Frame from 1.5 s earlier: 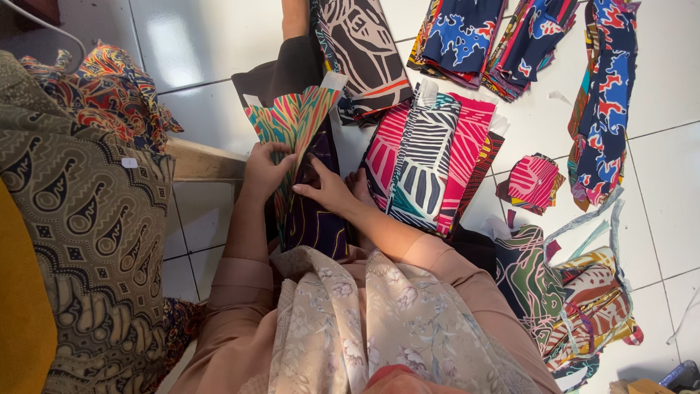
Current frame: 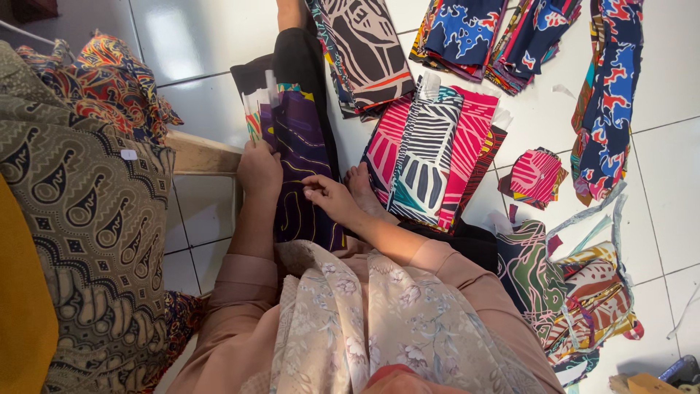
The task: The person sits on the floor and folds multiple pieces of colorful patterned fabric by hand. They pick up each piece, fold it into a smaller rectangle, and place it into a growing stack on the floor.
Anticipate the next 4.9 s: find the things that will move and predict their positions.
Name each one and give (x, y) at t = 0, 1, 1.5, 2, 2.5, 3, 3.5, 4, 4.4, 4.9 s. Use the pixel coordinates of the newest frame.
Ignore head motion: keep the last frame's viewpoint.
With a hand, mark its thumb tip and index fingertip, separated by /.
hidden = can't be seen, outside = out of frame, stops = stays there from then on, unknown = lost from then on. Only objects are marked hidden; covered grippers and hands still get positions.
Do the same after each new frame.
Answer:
purple fabric with yellow lines: (301, 170) (285, 156) (296, 169) (285, 157) stops
teal fabric with pink and orange ovals: (256, 126) (288, 82) (295, 86) (277, 98) stops
left hand: (278, 153)/(269, 149) (270, 149)/(258, 138) (299, 129)/(285, 113) (406, 165)/(400, 143) (449, 222)/(449, 208) (512, 262)/(501, 266) (482, 249)/(474, 254) (479, 222)/(496, 194) (468, 170)/(472, 149) (354, 110)/(352, 102)
right hand: (306, 192)/(303, 181) (312, 240)/(305, 232) (498, 144)/(500, 141) (537, 189)/(557, 191) (670, 197)/(670, 196) (555, 310)/(580, 297) (554, 182)/(572, 188) (563, 191)/(593, 183) (576, 186)/(590, 180) (397, 119)/(402, 105)

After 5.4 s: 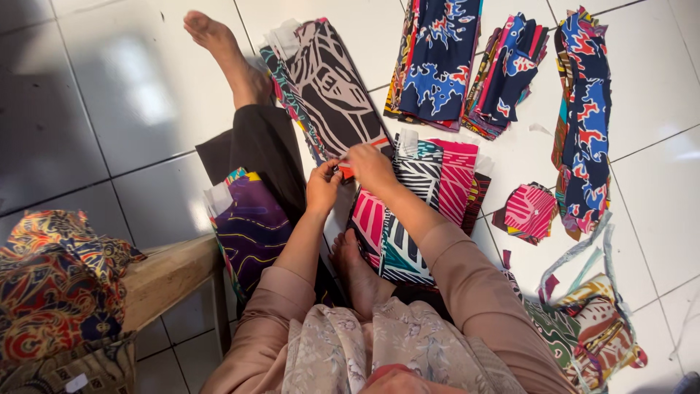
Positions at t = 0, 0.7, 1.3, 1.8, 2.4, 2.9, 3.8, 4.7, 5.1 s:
black and beige fabric with orange stripe: (334, 93) (368, 101) (341, 95) (353, 79) (344, 86) (369, 37) (342, 88) stops
black and mauve fabric with white lines: hidden hidden (349, 167) (333, 116) (353, 166) (361, 99) hidden (332, 128) (354, 161)
right hand: (354, 162)/(355, 156) (446, 119)/(447, 120) (364, 160)/(362, 149) (400, 122)/(399, 107) (368, 150)/(368, 147) (436, 114)/(434, 117) (362, 153)/(363, 144) (382, 138)/(376, 128) (377, 152)/(381, 121)

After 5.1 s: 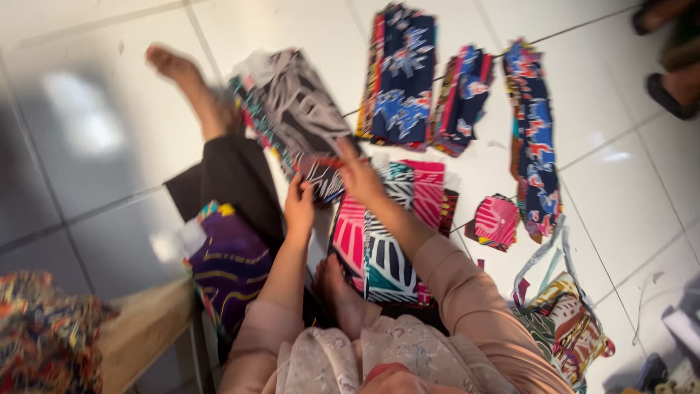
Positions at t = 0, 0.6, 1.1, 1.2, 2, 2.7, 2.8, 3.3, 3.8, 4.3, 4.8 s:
black and beige fabric with orange stripe: (303, 109) (307, 124) (340, 183) (352, 215) (369, 208) (370, 210) (369, 210) (392, 223) (369, 217) (367, 227) (312, 123)
black and mauve fabric with white lines: (323, 181) (311, 154) (300, 130) (300, 130) (300, 130) (300, 130) (300, 130) (300, 130) (300, 130) (300, 130) hidden
left hand: (310, 186)/(301, 175) (309, 184)/(304, 175) (298, 191)/(330, 181) (330, 200)/(333, 193) (353, 255)/(344, 237) (351, 251)/(346, 236) (351, 253)/(344, 239) (356, 259)/(346, 248) (345, 234)/(348, 240) (373, 240)/(351, 215) (299, 133)/(282, 119)
right hand: (343, 170)/(344, 141) (345, 156)/(348, 148) (381, 207)/(377, 180) (389, 244)/(378, 220) (370, 276)/(369, 276) (372, 278)/(371, 279) (374, 278)/(373, 279) (449, 250)/(448, 242) (401, 265)/(397, 258) (403, 249)/(403, 242) (401, 250)/(408, 237)

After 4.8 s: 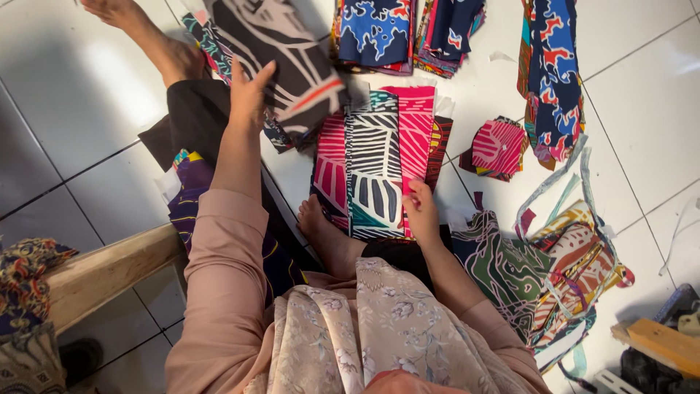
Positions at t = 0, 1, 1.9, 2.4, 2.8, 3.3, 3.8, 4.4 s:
black and white striped fabric with teal: (374, 164) (387, 165) (408, 168) (412, 167) (411, 166) (406, 167) (404, 165) (380, 159)
left hand: (270, 70)/(251, 54) (357, 207)/(357, 205) (355, 209)/(350, 205) (358, 217)/(351, 205) (361, 218)/(354, 203) (354, 219)/(347, 201) (357, 215)/(334, 192) (355, 213)/(347, 197)
right hand: (403, 197)/(411, 182) (370, 221)/(373, 222) (441, 198)/(461, 193) (400, 183)/(409, 177) (412, 183)/(422, 177) (430, 180)/(455, 166) (435, 194)/(446, 200) (360, 204)/(365, 190)

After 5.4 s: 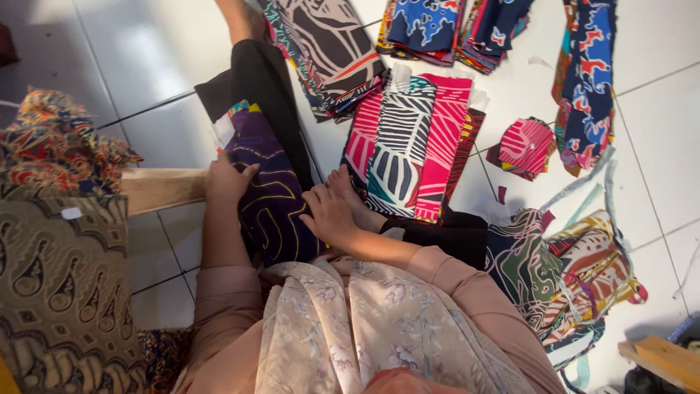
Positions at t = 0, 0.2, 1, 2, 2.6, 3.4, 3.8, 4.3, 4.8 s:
purple fabric with yellow lines: (271, 192) (268, 190) (338, 165) (348, 156) (351, 169) (374, 167) (350, 162) (359, 174) (342, 171)
black and white striped fabric with teal: (400, 144) (400, 144) (400, 144) (400, 144) (400, 144) (400, 144) (400, 144) (413, 133) (387, 134)
left hand: (257, 168)/(229, 156) (251, 165)/(220, 153) (295, 146)/(317, 137) (342, 176)/(337, 155) (335, 185)/(330, 158) (352, 182)/(344, 164) (347, 173)/(338, 172) (338, 183)/(342, 160) (323, 161)/(349, 168)
right hand: (304, 219)/(306, 199) (295, 212)/(299, 200) (362, 184)/(353, 146) (349, 192)/(355, 167) (390, 196)/(390, 190) (428, 190)/(427, 182) (362, 213)/(365, 199) (418, 156)/(421, 139) (413, 168)/(411, 140)

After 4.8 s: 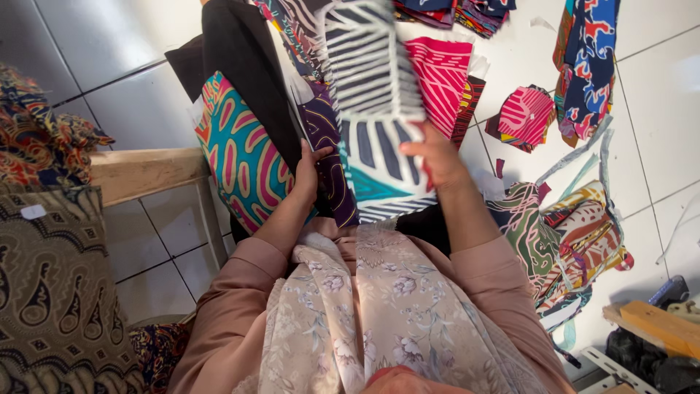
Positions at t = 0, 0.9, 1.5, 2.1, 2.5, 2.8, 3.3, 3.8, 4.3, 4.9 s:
teal fabric with pink and orange ovals: (243, 153) (240, 149) (241, 145) (251, 151) (273, 140) (252, 145) (250, 160) (241, 150) stops
black and white striped fabric with teal: (374, 115) (321, 129) (326, 144) (326, 144) (326, 144) (326, 144) (332, 151) (363, 168) (241, 136) (276, 157)
left hand: (305, 143)/(333, 150) (358, 223)/(362, 204) (203, 150)/(185, 142) (202, 149)/(179, 136) (204, 149)/(184, 135) (203, 147)/(193, 133) (209, 145)/(204, 143) (309, 145)/(328, 168) (213, 136)/(165, 111) (256, 132)/(220, 99)
right hand: (403, 150)/(400, 119) (276, 155)/(272, 134) (276, 232)/(271, 207) (316, 181)/(313, 177) (360, 165)/(356, 158) (323, 199)/(307, 188) (357, 159)/(360, 146) (382, 179)/(370, 153) (314, 162)/(306, 133) (336, 185)/(336, 164)

